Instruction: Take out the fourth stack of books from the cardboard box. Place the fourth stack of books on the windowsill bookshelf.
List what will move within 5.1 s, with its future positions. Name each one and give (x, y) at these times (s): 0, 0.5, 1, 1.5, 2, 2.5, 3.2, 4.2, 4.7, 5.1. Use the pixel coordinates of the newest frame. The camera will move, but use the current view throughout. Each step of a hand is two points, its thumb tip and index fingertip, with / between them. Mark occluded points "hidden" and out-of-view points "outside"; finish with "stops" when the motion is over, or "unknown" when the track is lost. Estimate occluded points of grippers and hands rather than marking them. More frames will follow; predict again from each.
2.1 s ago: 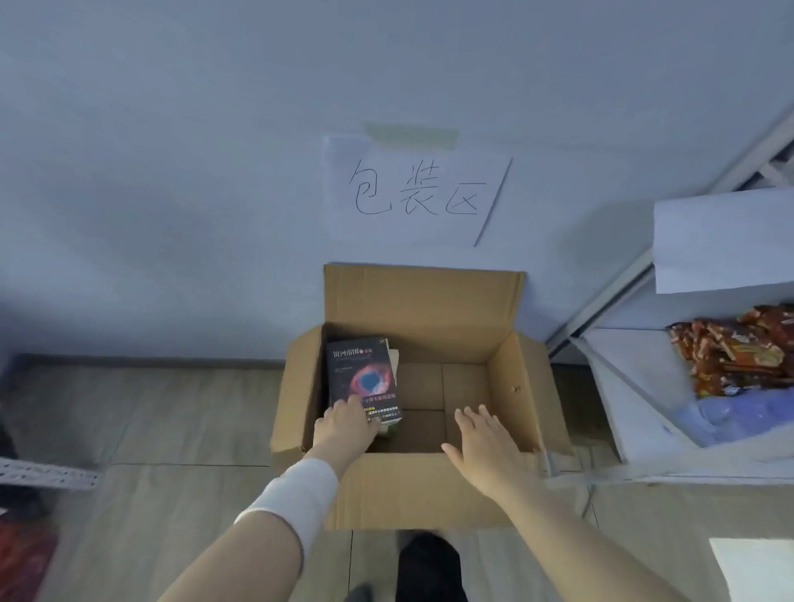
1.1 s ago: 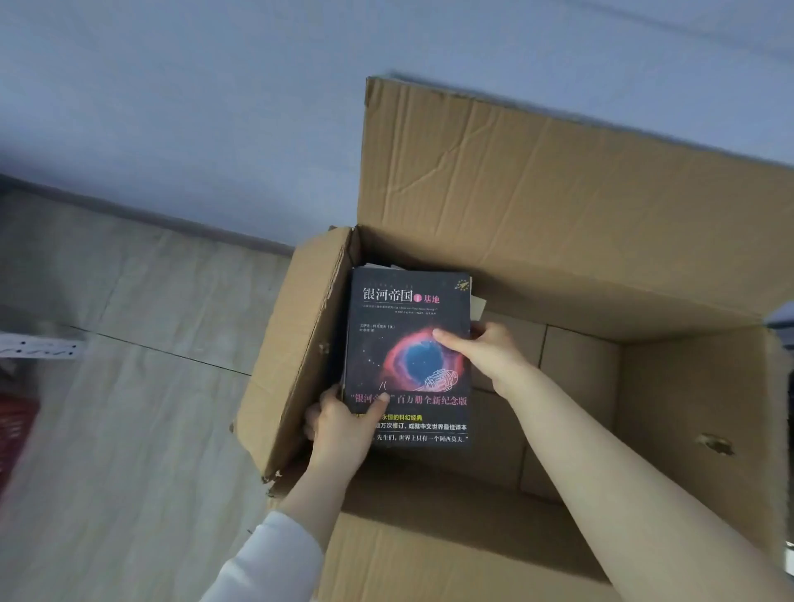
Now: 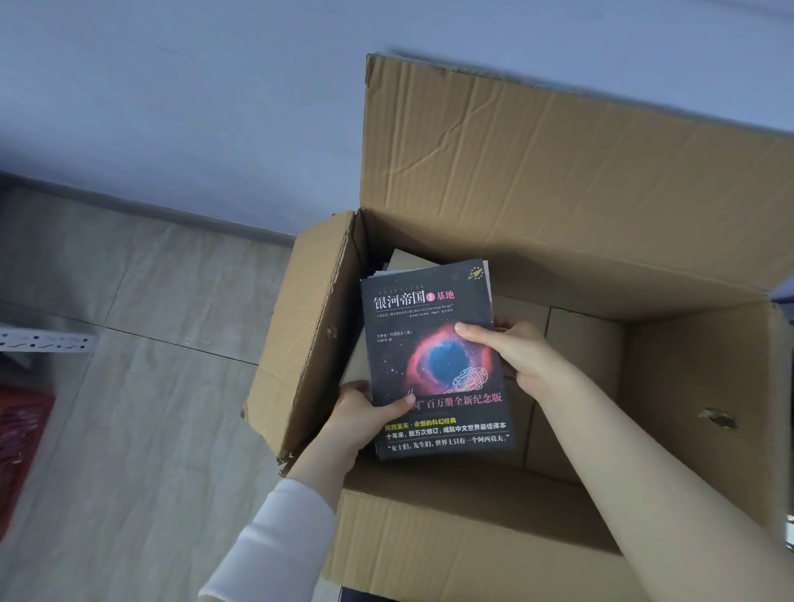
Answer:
book stack with black nebula cover: (437, 359) (517, 435) hidden hidden hidden hidden hidden hidden hidden hidden
left hand: (417, 400)/(383, 392) (448, 508)/(406, 439) unknown
right hand: (451, 329)/(466, 332) (573, 361)/(587, 368) unknown

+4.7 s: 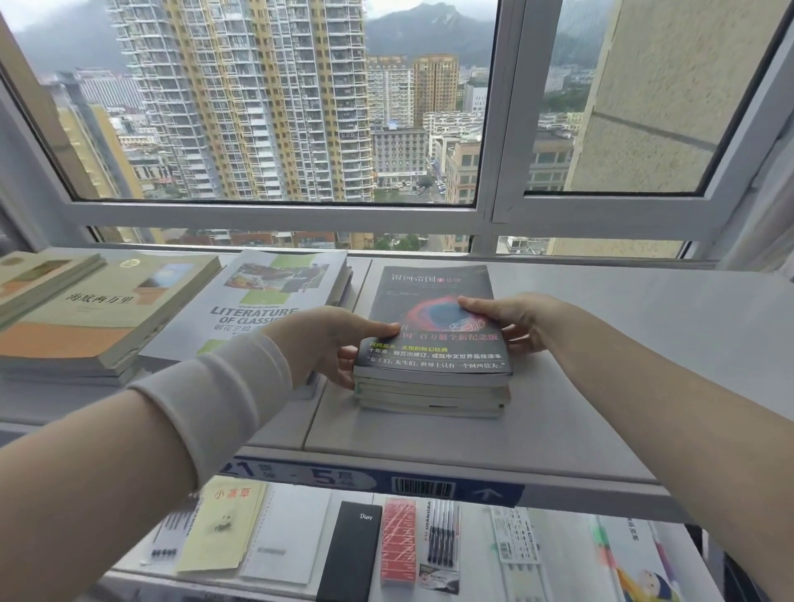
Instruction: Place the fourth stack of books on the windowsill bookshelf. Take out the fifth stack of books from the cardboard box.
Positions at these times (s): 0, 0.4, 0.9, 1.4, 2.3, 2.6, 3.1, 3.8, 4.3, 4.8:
left hand: (402, 336)/(381, 347) (401, 308)/(363, 313) (589, 446)/(563, 354) unknown
right hand: (455, 303)/(476, 324) (479, 289)/(513, 315) (779, 553)/outside unknown

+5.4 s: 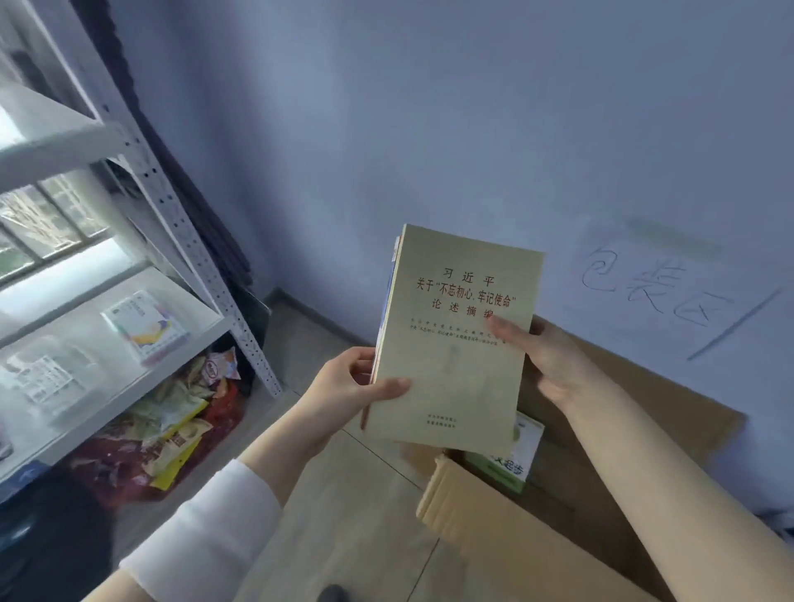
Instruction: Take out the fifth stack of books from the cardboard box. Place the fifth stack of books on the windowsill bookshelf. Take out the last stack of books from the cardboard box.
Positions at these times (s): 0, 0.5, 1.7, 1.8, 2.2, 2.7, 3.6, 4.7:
book stack with cream cover: (454, 341) outside outside outside outside outside outside hidden
left hand: (408, 388)/(396, 363) outside outside outside outside outside outside (489, 305)/(489, 260)
right hand: (485, 321)/(484, 311) outside outside outside outside outside outside (587, 383)/(651, 331)

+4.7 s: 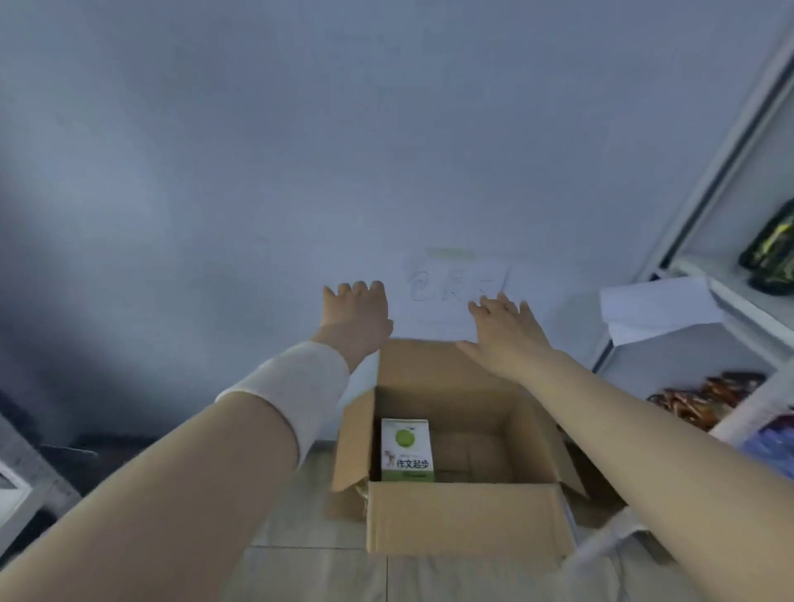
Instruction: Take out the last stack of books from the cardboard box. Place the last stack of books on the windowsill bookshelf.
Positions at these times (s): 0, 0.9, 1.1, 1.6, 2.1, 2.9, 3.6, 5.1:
book stack with green and white cover: (407, 449) (407, 449) (407, 449) (406, 453) (409, 452) (449, 396) (331, 395) outside
left hand: (386, 314)/(371, 287) (430, 398)/(414, 394) (419, 431)/(393, 431) (399, 464)/(389, 469) (402, 469)/(399, 475) (436, 416)/(422, 417) (322, 445)/(286, 450) outside
right hand: (457, 335)/(472, 297) (477, 403)/(485, 393) (453, 425)/(465, 424) (415, 438)/(421, 448) (417, 440)/(423, 443) (464, 384)/(462, 389) (354, 362)/(346, 360) outside

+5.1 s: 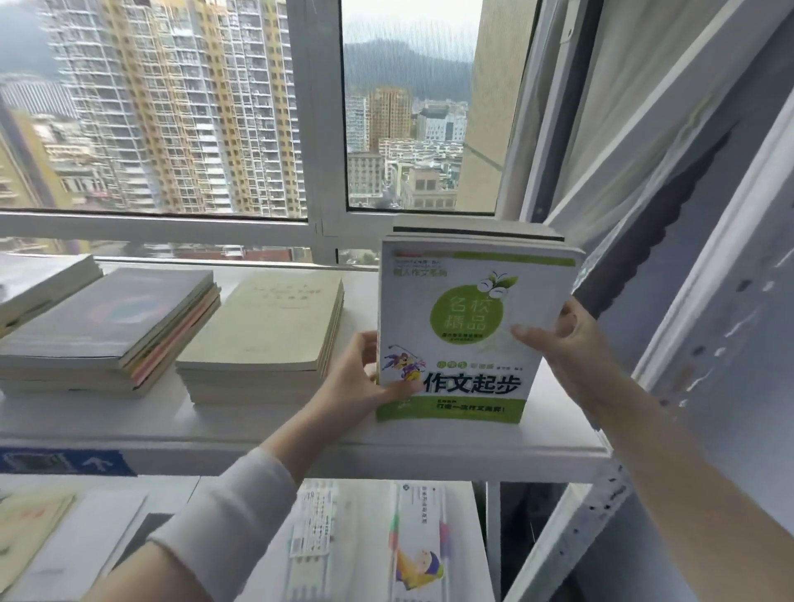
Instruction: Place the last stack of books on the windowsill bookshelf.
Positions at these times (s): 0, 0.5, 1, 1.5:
book stack with green and white cover: (469, 330) (468, 294) (462, 332) (461, 328)
left hand: (420, 387)/(394, 343) (428, 349)/(407, 334) (427, 343)/(415, 357) (432, 333)/(418, 352)
right hand: (500, 335)/(519, 296) (515, 272)/(503, 278) (476, 311)/(484, 325) (472, 308)/(488, 323)

